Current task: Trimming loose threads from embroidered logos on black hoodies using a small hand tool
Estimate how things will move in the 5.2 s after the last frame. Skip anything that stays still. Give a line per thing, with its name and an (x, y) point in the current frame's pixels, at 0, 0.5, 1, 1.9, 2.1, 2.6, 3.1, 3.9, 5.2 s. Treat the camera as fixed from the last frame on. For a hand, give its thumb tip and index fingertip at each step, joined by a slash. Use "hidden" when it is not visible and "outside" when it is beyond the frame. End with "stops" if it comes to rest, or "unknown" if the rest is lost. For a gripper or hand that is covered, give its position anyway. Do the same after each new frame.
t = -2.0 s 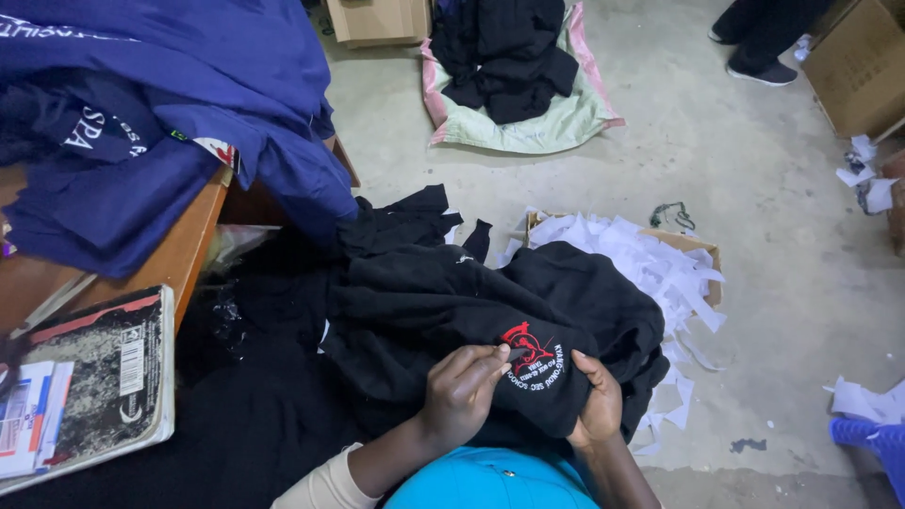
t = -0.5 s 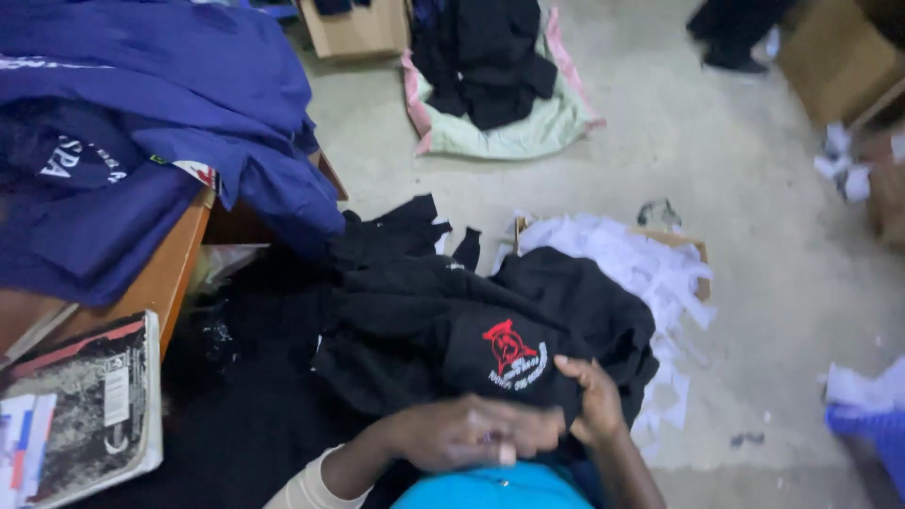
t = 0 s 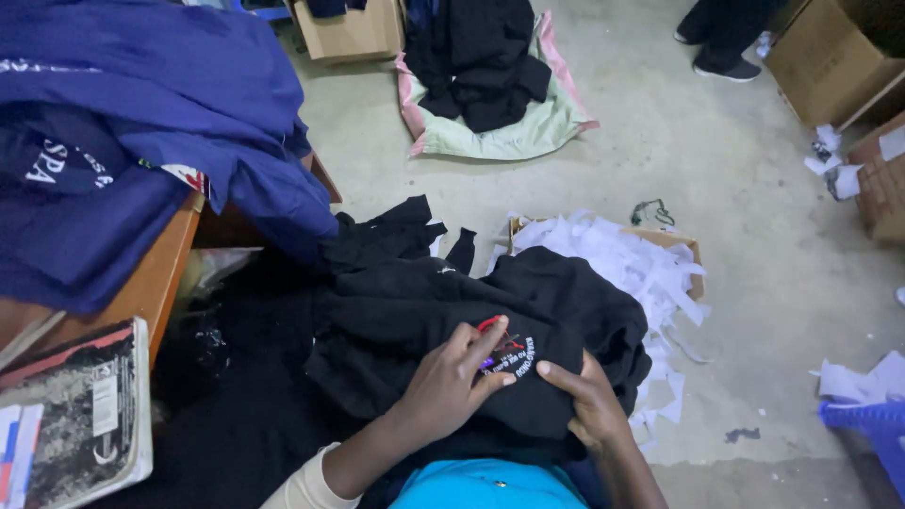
small purple thread snips: (493, 359) (500, 375) (505, 382) (506, 379) (506, 380) (503, 378) (504, 383) (451, 347) hidden
black hoodie with red logo: (460, 346) (463, 345) (461, 340) (460, 342) (461, 343) (459, 341) (455, 345) (497, 371) (414, 324)
black hoodie with red logo: (382, 240) (382, 240) (382, 240) (382, 240) (382, 240) (382, 240) (382, 240) (382, 240) (346, 251)
left hand: (509, 379)/(504, 323) (507, 390)/(519, 364) (501, 390)/(517, 369) (503, 386)/(513, 370) (501, 385)/(514, 369) (503, 386)/(514, 368) (504, 390)/(509, 375) (452, 349)/(452, 353) (322, 239)/(338, 241)
right hand: (541, 365)/(537, 336) (540, 372)/(537, 343) (538, 373)/(537, 346) (538, 374)/(538, 347) (540, 370)/(537, 345) (540, 371)/(534, 345) (539, 373)/(530, 353) (620, 356)/(604, 326) (427, 305)/(422, 295)

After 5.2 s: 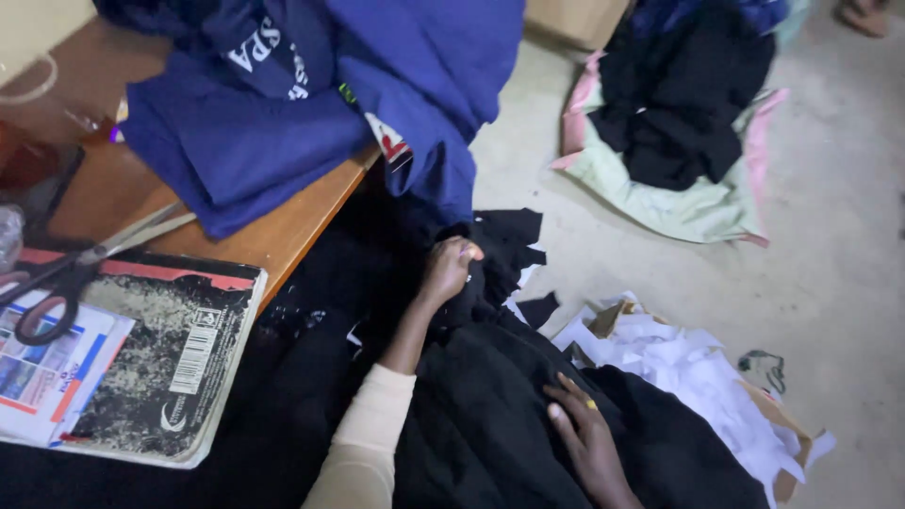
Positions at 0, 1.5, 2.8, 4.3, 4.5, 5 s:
black hoodie with red logo: (530, 431) outside stops
black hoodie with red logo: (481, 276) outside outside (581, 501) stops
left hand: (467, 252)/(478, 261) outside outside outside outside outside
right hand: (550, 412)/(546, 389) outside/(801, 507) outside outside stops

